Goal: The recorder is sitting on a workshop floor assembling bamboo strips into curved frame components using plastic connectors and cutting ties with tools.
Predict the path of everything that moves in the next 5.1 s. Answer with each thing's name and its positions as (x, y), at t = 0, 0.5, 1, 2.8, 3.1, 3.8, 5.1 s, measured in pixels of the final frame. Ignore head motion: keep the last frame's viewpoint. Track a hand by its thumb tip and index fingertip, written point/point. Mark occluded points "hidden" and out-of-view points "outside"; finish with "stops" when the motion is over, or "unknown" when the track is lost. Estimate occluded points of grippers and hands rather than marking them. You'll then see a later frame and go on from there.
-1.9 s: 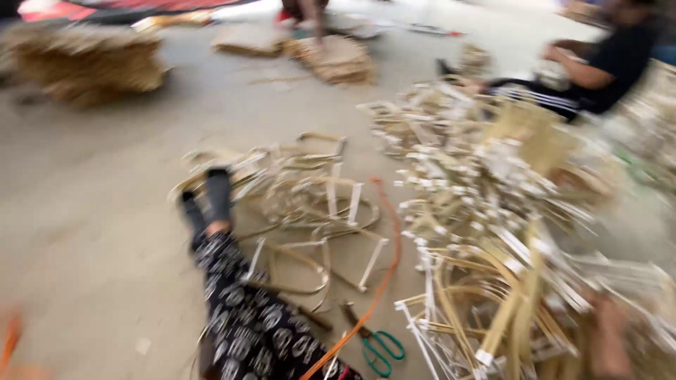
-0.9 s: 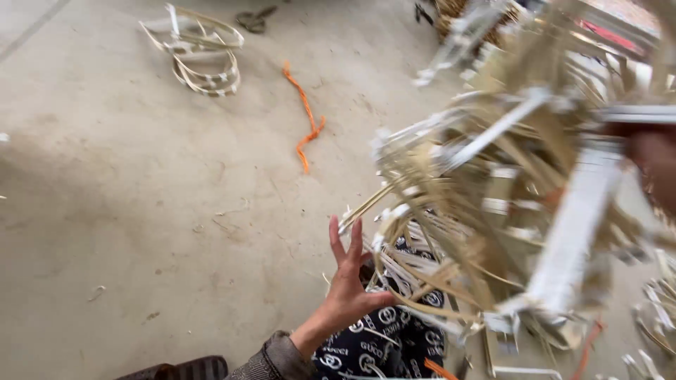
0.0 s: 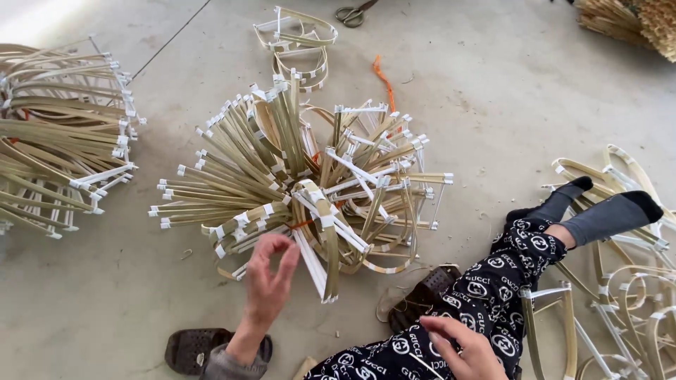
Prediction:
large bundle of curved bamboo frames: (304, 188) (350, 178) (362, 187) (337, 145) (363, 173) (357, 189) (340, 198)
short knotted orange tie: (300, 224) (379, 196) (375, 218) hidden hidden (390, 206) (367, 226)
left hand: (300, 253)/(299, 255) (461, 163)/(441, 141) (330, 257)/(348, 232) (309, 152)/(311, 151) (318, 153)/(309, 154) (317, 294)/(317, 280) (386, 280)/(385, 254)
right hand: (435, 337)/(424, 319) (427, 374)/(417, 355) (445, 356)/(436, 335) unknown

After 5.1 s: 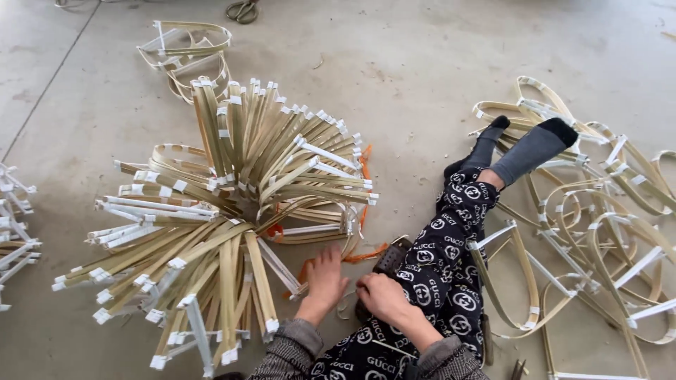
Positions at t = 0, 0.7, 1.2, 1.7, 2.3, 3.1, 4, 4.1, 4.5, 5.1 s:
long crinkled orange tie: (362, 216) (374, 262) (362, 273) (309, 321) stops
short knotted orange tie: (275, 229) (275, 229) (275, 229) (275, 229) (288, 233) (280, 224) (280, 246) (282, 248) (287, 254) (300, 262)
left hand: (340, 274)/(333, 249) (341, 277)/(336, 258) (325, 343)/(337, 328) unknown
right hand: (359, 292)/(360, 288) (332, 361)/(327, 350) outside (319, 273)/(312, 262) (296, 235)/(289, 240) outside/(363, 352) (313, 257)/(319, 244) (306, 260)/(311, 243) (300, 259)/(296, 261) (317, 268)/(313, 275)

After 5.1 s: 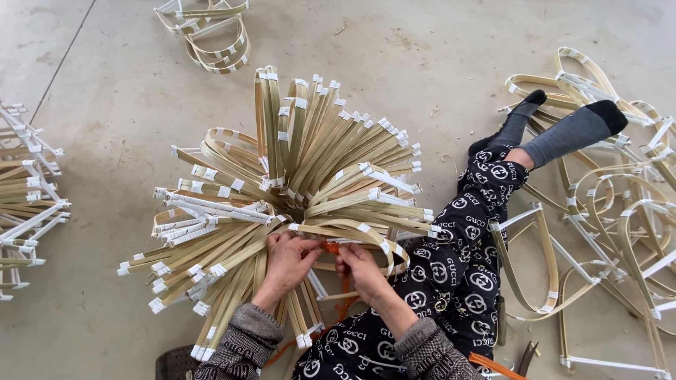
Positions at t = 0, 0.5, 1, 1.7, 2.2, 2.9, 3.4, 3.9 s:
short knotted orange tie: (330, 247) (327, 243) (325, 234) (319, 231) (318, 241) (331, 250) (341, 254) hidden
left hand: (319, 248)/(322, 241) (320, 247)/(322, 244) (334, 248)/(321, 235) (326, 231)/(326, 230) (313, 234)/(323, 237) (328, 250)/(332, 245) (332, 257)/(335, 254) (329, 244)/(324, 249)
right hand: (341, 248)/(337, 254) (334, 244)/(329, 238) outside/(360, 376) outside (415, 331)/(406, 321) (342, 254)/(344, 271) (381, 286)/(381, 306) outside

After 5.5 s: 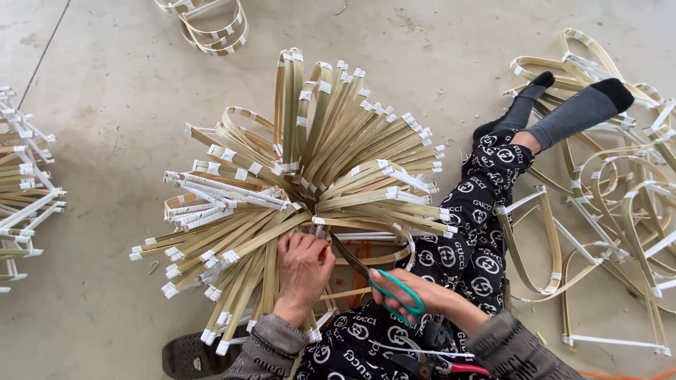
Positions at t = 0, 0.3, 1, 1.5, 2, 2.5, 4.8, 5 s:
large bundle of curved bamboo frames: (296, 195) (296, 195) (296, 195) (296, 195) (315, 204) (313, 132) (357, 95) (357, 95)
green-handled scissors: (377, 280) (450, 337) hidden hidden hidden hidden hidden hidden
short knotted orange tie: hidden (276, 267) outside outside outside hidden hidden hidden
D-shaped bamboo frame with white crossbar: hidden hidden hidden hidden hidden hidden (498, 233) (420, 269)
left hand: (329, 251)/(325, 246) (259, 271)/(267, 265) unknown
right hand: (373, 275)/(384, 306) (446, 334)/(422, 345) unknown

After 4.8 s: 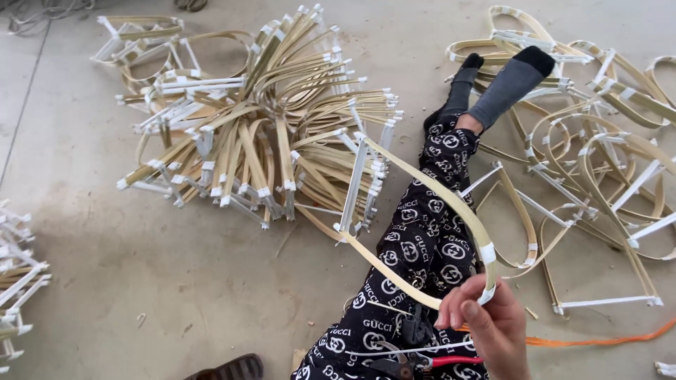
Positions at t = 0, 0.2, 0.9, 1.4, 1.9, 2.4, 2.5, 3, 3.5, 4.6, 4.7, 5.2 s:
D-shaped bamboo frame with white crossbar: (412, 222) (357, 274) (325, 309) (367, 300) (400, 241) (431, 307) (435, 309) (400, 331) (599, 169) (610, 158) stops
thin white strip: (410, 350) (410, 350) (410, 350) (453, 341) outside stops
right hand: (470, 305)/(462, 293) (420, 370)/(411, 369) outside/(416, 338) (450, 349)/(452, 344) outside (478, 289)/(467, 278) (480, 288)/(469, 278) (427, 296)/(413, 292) (590, 233)/(563, 224) (409, 259)/(391, 250) (412, 258)/(395, 248) (422, 264)/(405, 255)

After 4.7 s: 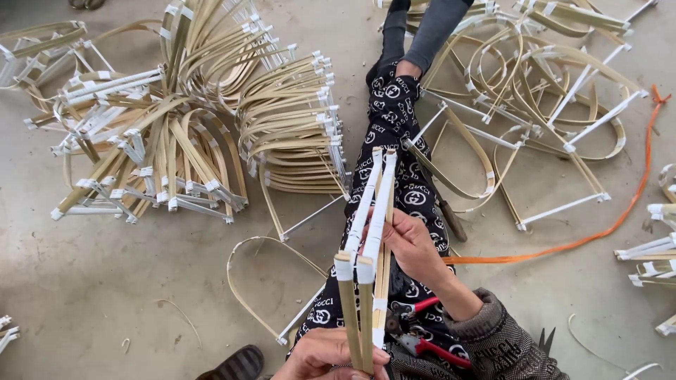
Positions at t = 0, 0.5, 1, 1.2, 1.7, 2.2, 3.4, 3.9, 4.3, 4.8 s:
green-handled scissors: (545, 343) (545, 343) (545, 343) (545, 343) (553, 378) (549, 363) (530, 326) (527, 355) stops
D-shaped bamboo frame with white crossbar: (367, 264) (363, 261) (315, 274) (311, 211) (332, 194) (325, 184) (318, 199) (390, 242) (396, 253) (351, 283)
left hand: (364, 372)/(382, 356) (337, 352)/(367, 328) (309, 210)/(324, 204) (257, 202)/(251, 189) (271, 213)/(286, 209) (246, 229)/(278, 228) (267, 231)/(287, 220) (352, 260)/(374, 255) (356, 268)/(358, 247) (314, 208)/(323, 193)
right hand: (376, 223)/(358, 217) (387, 227)/(370, 221) (400, 249)/(389, 238) (488, 223)/(479, 215) (532, 375)/(554, 375) (526, 375)/(533, 371) (512, 335)/(532, 332) (481, 257)/(479, 239) (440, 224)/(432, 222) (404, 343)/(399, 308)

